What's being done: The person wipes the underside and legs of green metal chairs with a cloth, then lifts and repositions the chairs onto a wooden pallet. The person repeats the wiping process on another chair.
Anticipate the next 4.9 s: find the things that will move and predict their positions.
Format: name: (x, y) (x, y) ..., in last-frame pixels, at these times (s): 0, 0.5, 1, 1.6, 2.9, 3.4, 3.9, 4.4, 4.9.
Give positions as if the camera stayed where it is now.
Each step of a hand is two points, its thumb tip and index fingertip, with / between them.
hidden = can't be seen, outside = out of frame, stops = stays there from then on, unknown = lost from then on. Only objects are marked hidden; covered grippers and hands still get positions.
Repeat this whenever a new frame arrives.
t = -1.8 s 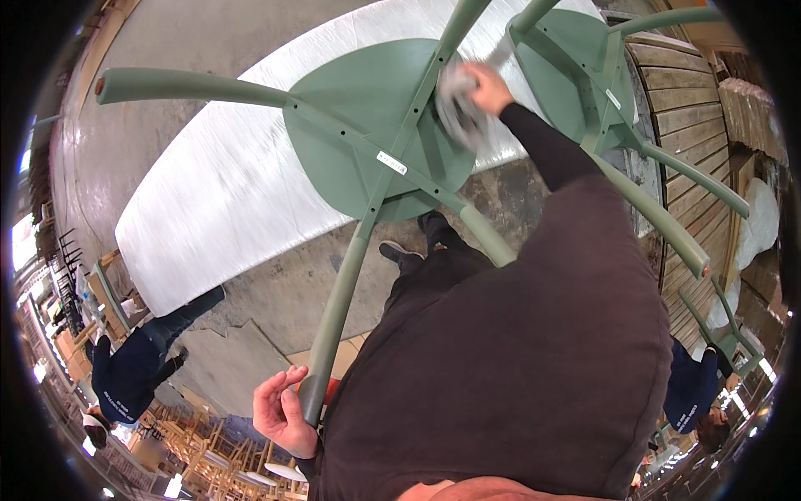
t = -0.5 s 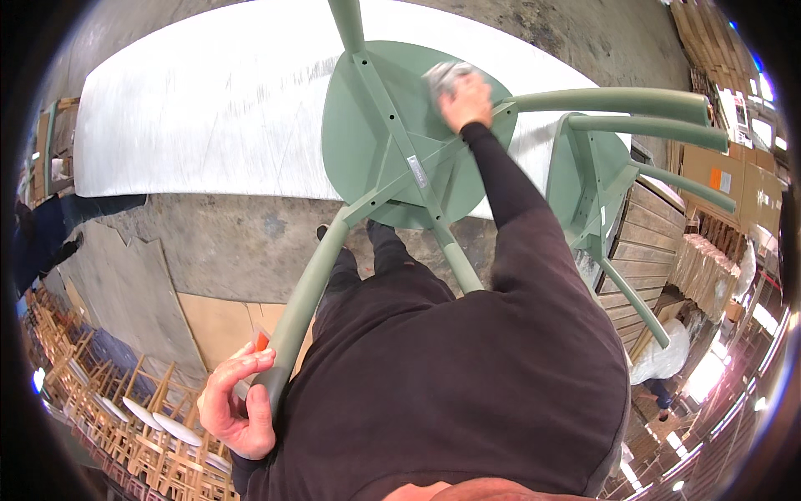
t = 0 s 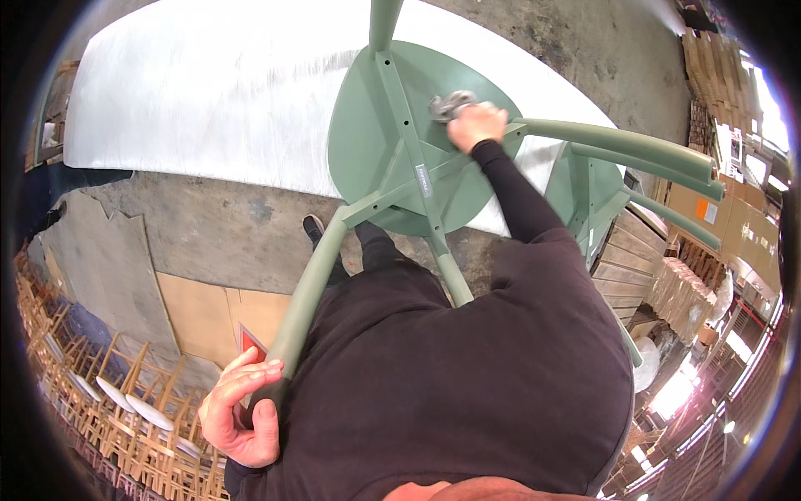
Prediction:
grey wiping cloth: (452, 106) (406, 53) (411, 60) (417, 60) (336, 175) (346, 189) (366, 99) (365, 53) (362, 42)
left hand: (270, 398)/(260, 374) (253, 395)/(248, 373) (251, 394)/(250, 373) (258, 397)/(255, 372) (278, 398)/(267, 381) (263, 396)/(256, 379) (268, 397)/(253, 383) (264, 396)/(260, 383) (262, 395)/(259, 385)
right hand: (460, 122)/(473, 120) (392, 43)/(391, 28) (419, 53)/(408, 39) (418, 74)/(414, 60) (362, 157)/(353, 153) (365, 174)/(334, 180) (378, 137)/(381, 118) (373, 81)/(378, 77) (366, 59)/(366, 53)

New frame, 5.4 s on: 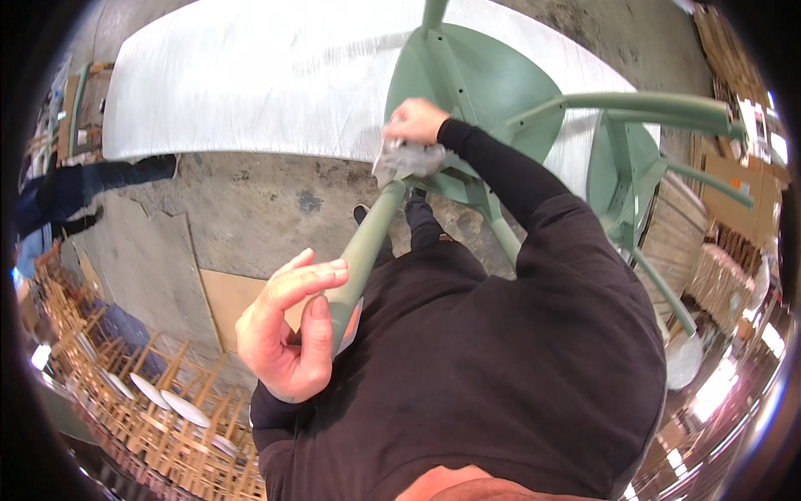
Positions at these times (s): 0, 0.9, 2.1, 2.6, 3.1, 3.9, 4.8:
grey wiping cloth: (407, 159) (396, 165) (356, 200) (396, 180) (552, 131) (445, 228) (480, 207)
left hand: (316, 293)/(326, 271) (331, 313)/(344, 289) (343, 313)/(360, 310) (351, 319)/(367, 315) (346, 332)/(364, 330) (345, 299)/(357, 301) (429, 324)/(443, 288)
right hand: (386, 134)/(396, 130) (394, 198)/(407, 178) (378, 214)/(390, 202) (412, 193)/(422, 187) (534, 115)/(538, 120) (497, 224)/(500, 226) (532, 239)/(531, 230)

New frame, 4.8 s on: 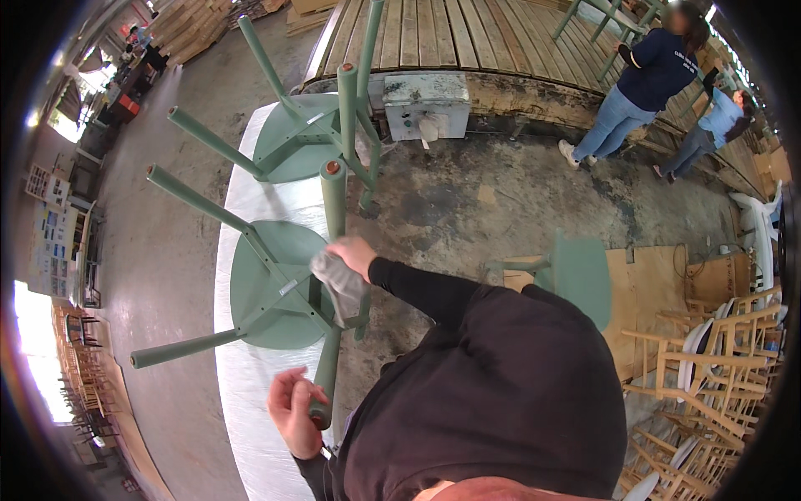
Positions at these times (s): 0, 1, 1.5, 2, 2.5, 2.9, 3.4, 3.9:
grey wiping cloth: (339, 282) (243, 393) (255, 391) stops
green chair: (573, 281) (573, 281) (575, 280) (575, 283) (590, 291) (634, 264) (626, 315) (600, 458)
left hand: (299, 385)/(293, 370) (240, 391)/(227, 385) (348, 409)/(343, 408) (458, 443)/(457, 446) (491, 422)/(497, 427) (504, 374)/(488, 385) (602, 389)/(593, 391) (629, 435)/(625, 442)
right hand: (324, 253)/(322, 252) (509, 354)/(510, 353) (529, 300)/(542, 289) (533, 301)/(538, 287) (590, 278)/(588, 279) (739, 270)/(720, 243) (698, 254)/(686, 249) (582, 300)/(569, 258)

